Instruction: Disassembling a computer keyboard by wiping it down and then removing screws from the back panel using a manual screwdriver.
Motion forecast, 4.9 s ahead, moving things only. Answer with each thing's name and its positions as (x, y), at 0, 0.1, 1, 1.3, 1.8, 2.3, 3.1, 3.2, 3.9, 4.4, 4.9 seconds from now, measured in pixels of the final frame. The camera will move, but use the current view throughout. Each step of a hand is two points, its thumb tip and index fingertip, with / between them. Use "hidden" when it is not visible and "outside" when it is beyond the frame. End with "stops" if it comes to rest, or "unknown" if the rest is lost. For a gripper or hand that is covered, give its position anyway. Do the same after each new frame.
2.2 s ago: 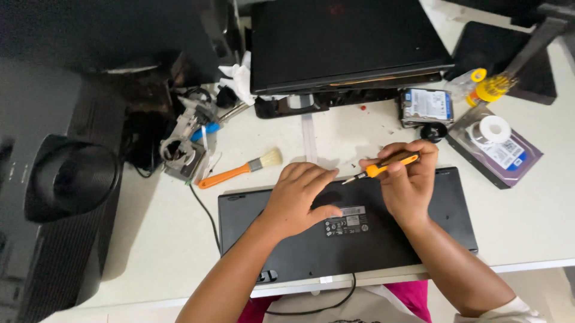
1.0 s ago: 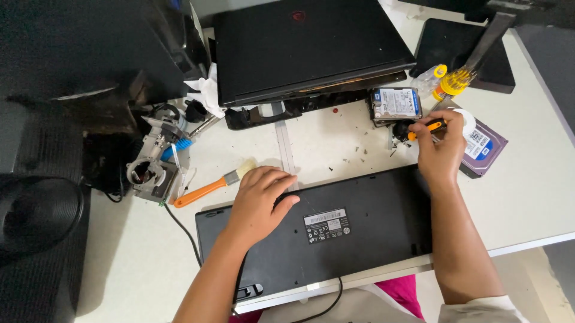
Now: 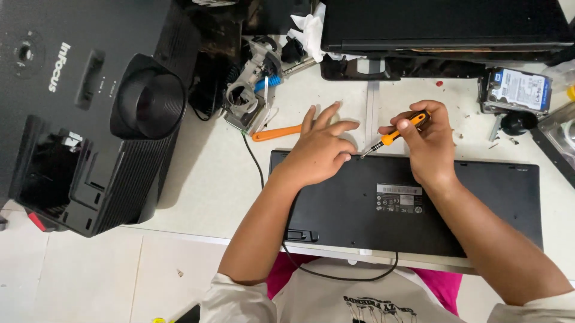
orange and black screwdriver: (397, 134) (397, 132) (389, 134) (389, 135) (392, 136) (392, 138) (387, 151) (385, 153) (372, 148) (368, 151) (368, 152)
right hand: (402, 120)/(415, 109) (402, 119)/(414, 108) (391, 127)/(405, 113) (390, 128)/(405, 113) (391, 127)/(406, 114) (390, 132)/(407, 117) (378, 156)/(397, 139) (374, 159)/(392, 143) (354, 158)/(361, 135) (365, 156)/(360, 140) (370, 155)/(363, 138)

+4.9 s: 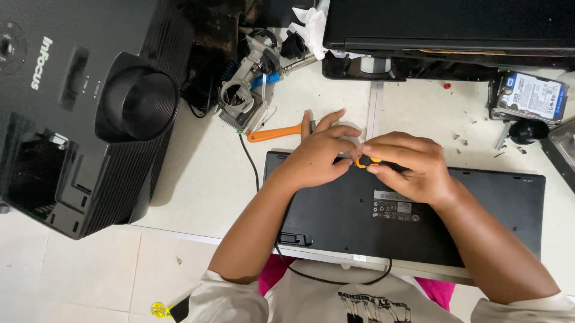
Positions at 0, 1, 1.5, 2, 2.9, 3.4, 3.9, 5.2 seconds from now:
orange and black screwdriver: (367, 161) (368, 162) (371, 162) (365, 164) (369, 158) (371, 170) (370, 169) (565, 136)
right hand: (368, 165)/(362, 148) (373, 178)/(363, 152) (369, 163)/(375, 154) (358, 167)/(355, 153) (381, 160)/(362, 148) (370, 181)/(351, 166) (366, 180)/(356, 163) (564, 126)/outside

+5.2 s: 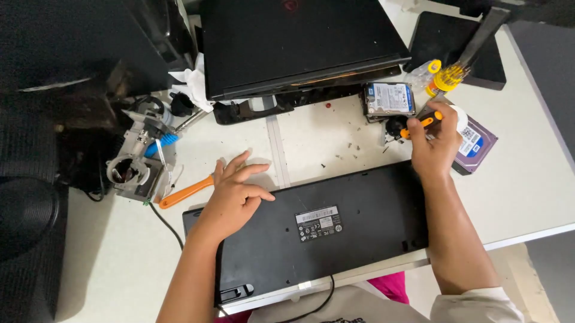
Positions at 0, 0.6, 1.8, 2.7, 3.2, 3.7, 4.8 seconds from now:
orange and black screwdriver: (417, 127) (413, 125) (389, 153) (303, 208) (304, 204) stops
small metal screw: hidden hidden (352, 161) (278, 231) (280, 230) (279, 231) (284, 229)
left hand: (262, 194)/(274, 205) (261, 193)/(273, 204) (272, 211)/(277, 180) (280, 235)/(285, 187) (280, 235)/(285, 186) (280, 235)/(285, 186) (286, 232)/(284, 186)
right hand: (414, 119)/(431, 105) (408, 120)/(423, 103) (386, 155)/(405, 130) (304, 215)/(303, 184) (310, 204)/(305, 176) stops

